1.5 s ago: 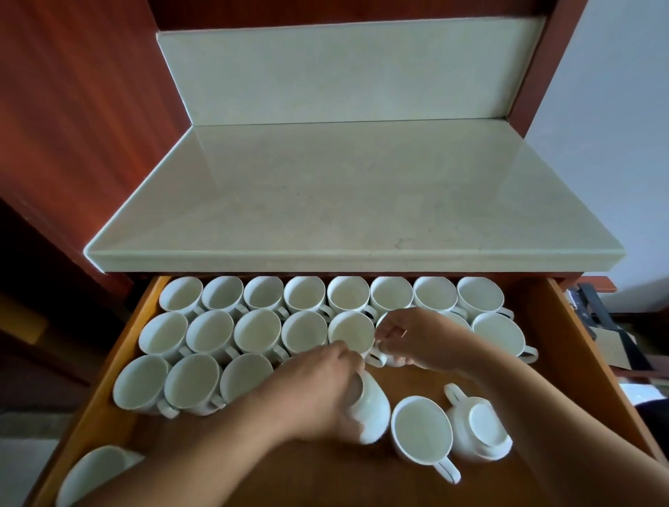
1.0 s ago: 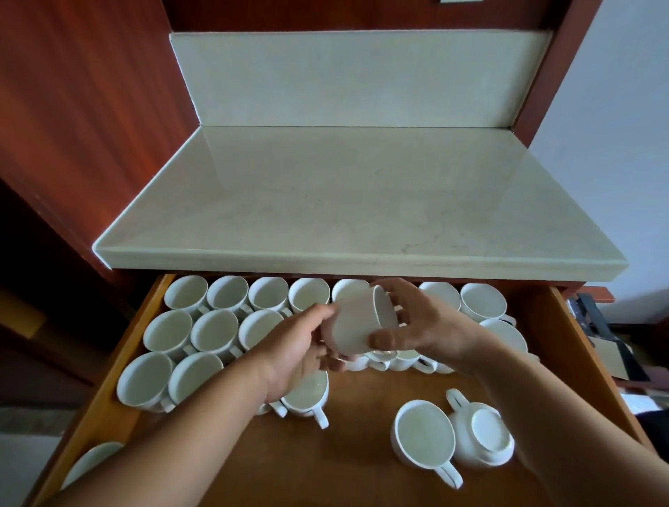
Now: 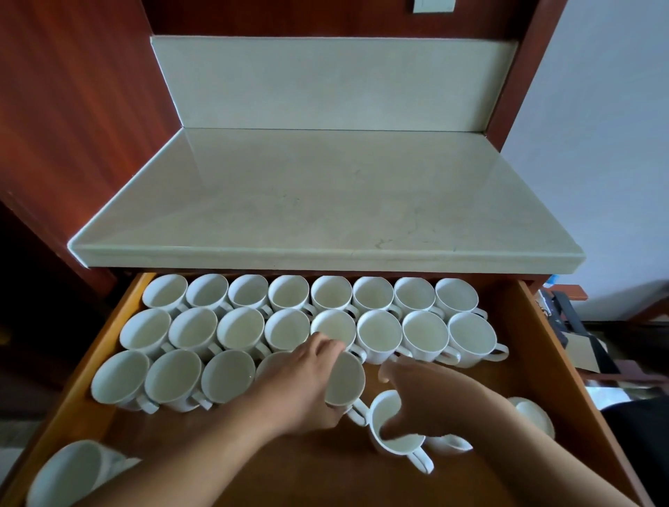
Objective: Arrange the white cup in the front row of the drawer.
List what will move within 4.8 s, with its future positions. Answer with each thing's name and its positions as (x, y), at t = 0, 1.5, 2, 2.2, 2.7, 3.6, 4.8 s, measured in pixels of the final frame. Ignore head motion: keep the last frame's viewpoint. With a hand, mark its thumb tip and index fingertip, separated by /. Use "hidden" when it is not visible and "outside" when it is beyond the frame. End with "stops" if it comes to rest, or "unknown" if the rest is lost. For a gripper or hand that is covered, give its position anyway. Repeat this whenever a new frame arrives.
white cup with handle: (343, 382) (336, 388) (338, 385) (335, 385) (328, 388) (344, 391) (348, 391)
white cup with handle: (394, 424) (372, 390) (377, 387) (380, 388) (373, 393) (398, 391) (398, 391)
white cup with handle: (447, 441) (447, 441) (447, 441) (447, 441) (447, 441) (447, 441) (515, 380)
left hand: (349, 407)/(345, 350) (340, 416)/(332, 361) (343, 415)/(322, 363) (340, 418)/(324, 353) (284, 403)/(275, 402) (353, 406)/(350, 378) (439, 338)/(433, 349)
right hand: (380, 428)/(380, 375) (357, 408)/(371, 356) (364, 409)/(386, 357) (368, 410)/(396, 356) (365, 413)/(396, 359) (453, 389)/(450, 355) (497, 375)/(504, 331)

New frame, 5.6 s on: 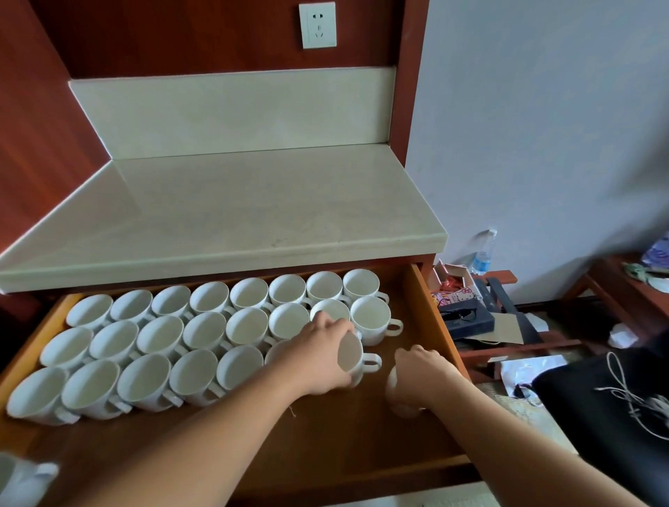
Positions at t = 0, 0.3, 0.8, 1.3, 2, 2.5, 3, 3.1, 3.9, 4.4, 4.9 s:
white cup with handle: (276, 355) (276, 355) (276, 355) (276, 355) (276, 355) (276, 355) (276, 355) (276, 355) (276, 355) (301, 365) (293, 362)
white cup with handle: (349, 358) (347, 360) (344, 362) (338, 369) (341, 368) (337, 357) stops
white cup with handle: (402, 393) (402, 391) (404, 349) (366, 299) (392, 344) (392, 355) (386, 357) (385, 360) (382, 357) (378, 354) (378, 353)
left hand: (350, 376)/(354, 333) (357, 372)/(355, 331) (351, 375)/(346, 338) (350, 274)/(363, 299) (360, 346)/(357, 332) (349, 367)/(336, 373) (339, 376)/(331, 378) (327, 386)/(326, 387) (328, 376)/(331, 380) (312, 377)/(315, 344) (305, 379)/(302, 366)
right hand: (392, 395)/(402, 367) (398, 396)/(403, 367) (391, 340)/(408, 328) (362, 312)/(381, 272) (380, 357)/(389, 306) (376, 357)/(400, 333) (361, 365)/(395, 331) (361, 365)/(395, 331) (369, 376)/(387, 332) (367, 373)/(384, 328) (372, 368)/(382, 328)

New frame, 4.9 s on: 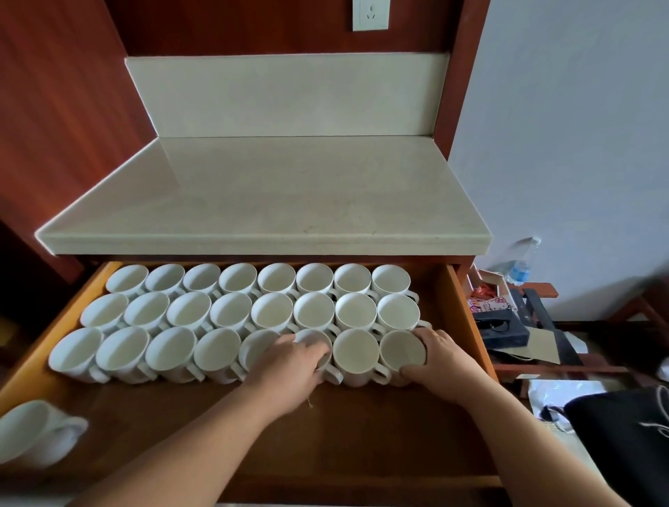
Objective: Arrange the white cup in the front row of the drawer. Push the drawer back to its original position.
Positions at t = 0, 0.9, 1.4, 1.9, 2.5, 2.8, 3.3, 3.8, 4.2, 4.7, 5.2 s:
white cup with handle: (315, 352) (302, 359) stops
white cup with handle: (36, 435) (36, 435) (43, 430) (50, 430) (71, 413) (75, 411) (77, 410) (52, 411) (48, 400) stops
wooden drawer: (256, 378) (256, 378) (256, 378) (256, 378) (256, 378) (256, 378) (256, 378) (256, 378) (256, 378) (244, 389) (247, 382)
left hand: (325, 371)/(323, 357) (92, 364)/(92, 368) (12, 433)/(42, 400) (19, 443)/(52, 406) (34, 419)/(66, 389) (41, 417)/(70, 383) (39, 417)/(69, 383) (16, 393)/(50, 375) (66, 438)/(86, 425) (113, 487)/(92, 487) (132, 462)/(102, 461)
right hand: (396, 369)/(410, 329) (198, 328)/(199, 331) (52, 429)/(64, 404) (53, 429)/(33, 435) (62, 419)/(62, 418) (62, 416)/(63, 422) (55, 421)/(63, 425) (70, 412)/(78, 411) (180, 425)/(196, 430) (228, 479)/outside (240, 447)/(296, 456)

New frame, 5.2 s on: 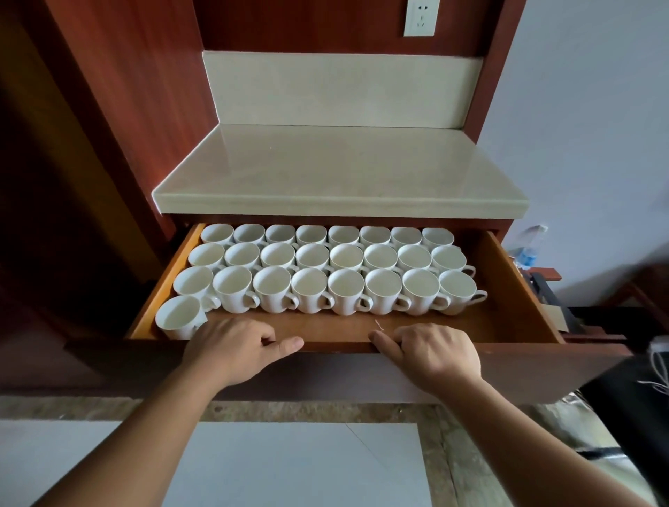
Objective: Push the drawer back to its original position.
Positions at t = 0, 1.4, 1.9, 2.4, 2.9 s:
wooden drawer: (343, 312) (333, 253) (337, 249) (338, 245) (340, 237)
left hand: (301, 339)/(259, 351) (309, 250)/(274, 264) (257, 264)/(245, 247) (261, 249)/(197, 248) (264, 231)/(205, 232)
right hand: (375, 333)/(405, 349) (365, 247)/(391, 265) (412, 250)/(415, 242) (407, 262)/(466, 265) (404, 238)/(456, 240)

